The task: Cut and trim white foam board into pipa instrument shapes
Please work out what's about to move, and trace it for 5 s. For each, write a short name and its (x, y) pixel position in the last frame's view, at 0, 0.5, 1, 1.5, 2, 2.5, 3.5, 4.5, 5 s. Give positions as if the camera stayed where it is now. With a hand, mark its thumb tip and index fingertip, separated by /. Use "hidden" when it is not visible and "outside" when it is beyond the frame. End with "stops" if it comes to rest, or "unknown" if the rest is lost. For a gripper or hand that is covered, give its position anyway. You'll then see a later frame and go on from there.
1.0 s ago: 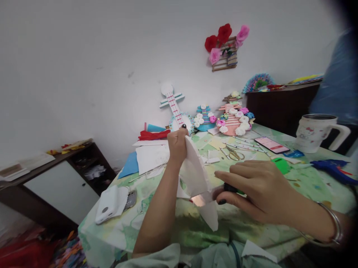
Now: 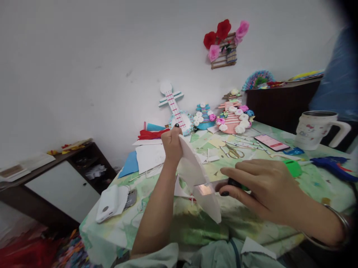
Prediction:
white pipa-shaped foam board: (195, 175) (196, 175) (203, 174) (193, 173) (199, 177) (197, 181) (199, 182) (199, 184) (201, 185)
green utility knife: (236, 183) (231, 186) (235, 180) (233, 184) (228, 185) (228, 187) (229, 182) (229, 187) (229, 188)
left hand: (176, 126)/(179, 142) (181, 128)/(183, 143) (188, 132)/(187, 147) (174, 125)/(177, 139) (185, 123)/(189, 141) (191, 122)/(189, 146) (195, 129)/(190, 143) (195, 133)/(190, 147) (198, 135)/(192, 149)
right hand: (224, 187)/(222, 176) (219, 192)/(217, 179) (221, 185)/(222, 176) (226, 187)/(217, 174) (218, 189)/(209, 179) (221, 190)/(213, 181) (221, 185)/(216, 179) (222, 189)/(213, 180) (220, 191)/(214, 184)

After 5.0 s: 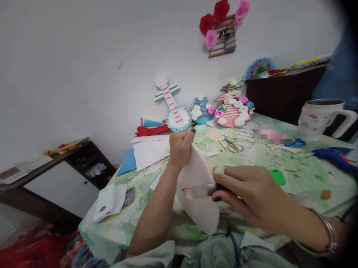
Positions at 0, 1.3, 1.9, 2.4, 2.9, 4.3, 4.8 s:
white pipa-shaped foam board: (197, 185) (196, 186) (199, 189) (200, 191) (198, 190) (203, 193) (201, 196)
green utility knife: (227, 188) (233, 186) (235, 187) (229, 186) (237, 186) (231, 188) (233, 186)
left hand: (193, 131)/(187, 146) (194, 132)/(186, 149) (198, 135)/(189, 152) (203, 136)/(194, 154) (202, 139)/(193, 156) (207, 141)/(197, 158) (205, 142)/(198, 159)
right hand: (217, 192)/(211, 184) (225, 188)/(217, 178) (229, 190)/(219, 180) (223, 189)/(218, 185) (230, 189)/(220, 179) (224, 189)/(217, 187) (227, 187)/(218, 182)

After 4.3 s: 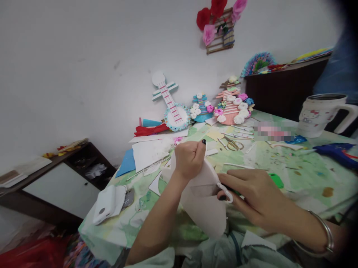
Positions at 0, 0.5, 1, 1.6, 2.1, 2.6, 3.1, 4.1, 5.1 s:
white pipa-shaped foam board: (201, 195) (200, 198) (201, 198) (202, 200) (201, 203) (199, 203) (199, 193) (192, 192) (188, 188)
green utility knife: (230, 189) (232, 187) (234, 188) (235, 188) (231, 185) (240, 170) (240, 176) (244, 172) (226, 163)
left hand: (205, 140)/(195, 158) (203, 142)/(196, 160) (205, 143)/(195, 160) (206, 145)/(197, 162) (208, 146)/(198, 163) (206, 143)/(202, 164) (208, 140)/(203, 157) (198, 140)/(193, 151) (192, 140)/(188, 149)
right hand: (224, 191)/(216, 188) (226, 189)/(218, 183) (226, 189)/(218, 184) (227, 190)/(219, 184) (225, 187)/(215, 180) (235, 171)/(225, 171) (227, 177)/(231, 181) (227, 157)/(223, 161) (219, 161)/(220, 165)

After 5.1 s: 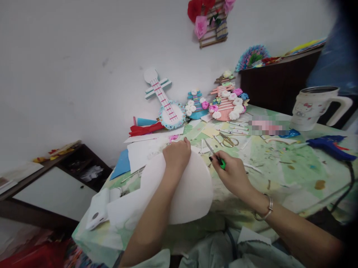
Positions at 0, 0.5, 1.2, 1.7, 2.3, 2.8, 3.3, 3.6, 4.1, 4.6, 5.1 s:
white pipa-shaped foam board: (182, 188) (182, 190) (200, 188) (188, 168) (189, 164) (188, 164) (188, 164) (187, 164) (189, 163) stops
green utility knife: (220, 162) (227, 161) (224, 195) (205, 179) (208, 162) (204, 163) (207, 162) (209, 161) (204, 165) (209, 163) (207, 162)
left hand: (185, 139)/(181, 148) (183, 137)/(181, 148) (190, 146)/(197, 161) (189, 135)/(187, 149) (188, 136)/(182, 145) (187, 137)/(181, 146) (188, 138)/(180, 146) (186, 138)/(180, 147) (189, 138)/(183, 146) (187, 139)/(180, 146) (189, 137)/(184, 145)
right hand: (213, 160)/(213, 164) (214, 160)/(215, 162) (213, 198)/(213, 196) (199, 181)/(196, 170) (196, 169)/(205, 166) (191, 169)/(202, 165) (195, 167)/(206, 164) (197, 166)/(208, 163) (191, 170)/(203, 166) (198, 167)/(210, 163) (195, 168)/(206, 162)

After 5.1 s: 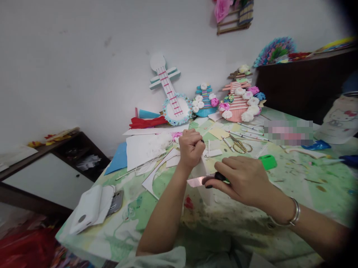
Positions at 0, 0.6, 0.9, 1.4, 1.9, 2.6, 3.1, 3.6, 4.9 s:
white pipa-shaped foam board: (201, 173) (199, 173) (200, 173) (202, 172) (202, 176) (203, 178) (204, 178) (206, 178) (199, 171)
green utility knife: (224, 176) (226, 172) (221, 176) (224, 172) (227, 171) (227, 171) (230, 169) (224, 171) (217, 168)
left hand: (202, 141)/(194, 150) (198, 142)/(190, 151) (201, 142)/(193, 150) (204, 142)/(195, 151) (203, 143)/(195, 152) (204, 143)/(196, 153) (204, 144)/(196, 153) (207, 144)/(198, 153) (197, 129)/(196, 146)
right hand: (207, 183)/(221, 175) (209, 181)/(224, 172) (204, 183)/(220, 174) (209, 179)/(224, 171) (210, 179)/(225, 173) (210, 178)/(225, 173) (215, 176)/(229, 173) (207, 180)/(221, 174) (200, 175)/(216, 171)

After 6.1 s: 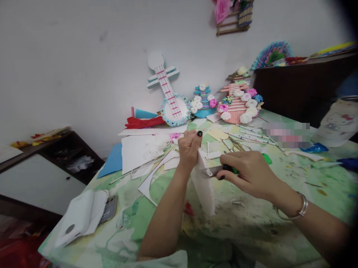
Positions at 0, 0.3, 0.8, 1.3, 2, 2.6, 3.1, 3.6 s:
white pipa-shaped foam board: (202, 182) (206, 185) (203, 181) (208, 172) (199, 162) (195, 160) (170, 144) (182, 167)
green utility knife: (230, 168) (227, 169) (235, 157) (235, 148) (242, 138) (232, 145) (230, 169) (229, 169)
left hand: (200, 132)/(199, 151) (205, 133)/(203, 151) (197, 131)/(198, 149) (199, 140)/(202, 145) (194, 141)/(189, 134) (191, 141)/(183, 132) (154, 131)/(145, 130) (171, 137)/(166, 143)
right hand: (215, 172)/(227, 172) (211, 173)/(225, 172) (224, 155)/(230, 166) (220, 147)/(220, 152) (231, 138)/(228, 138) (218, 144)/(217, 145) (220, 158)/(219, 153) (235, 148)/(237, 143)

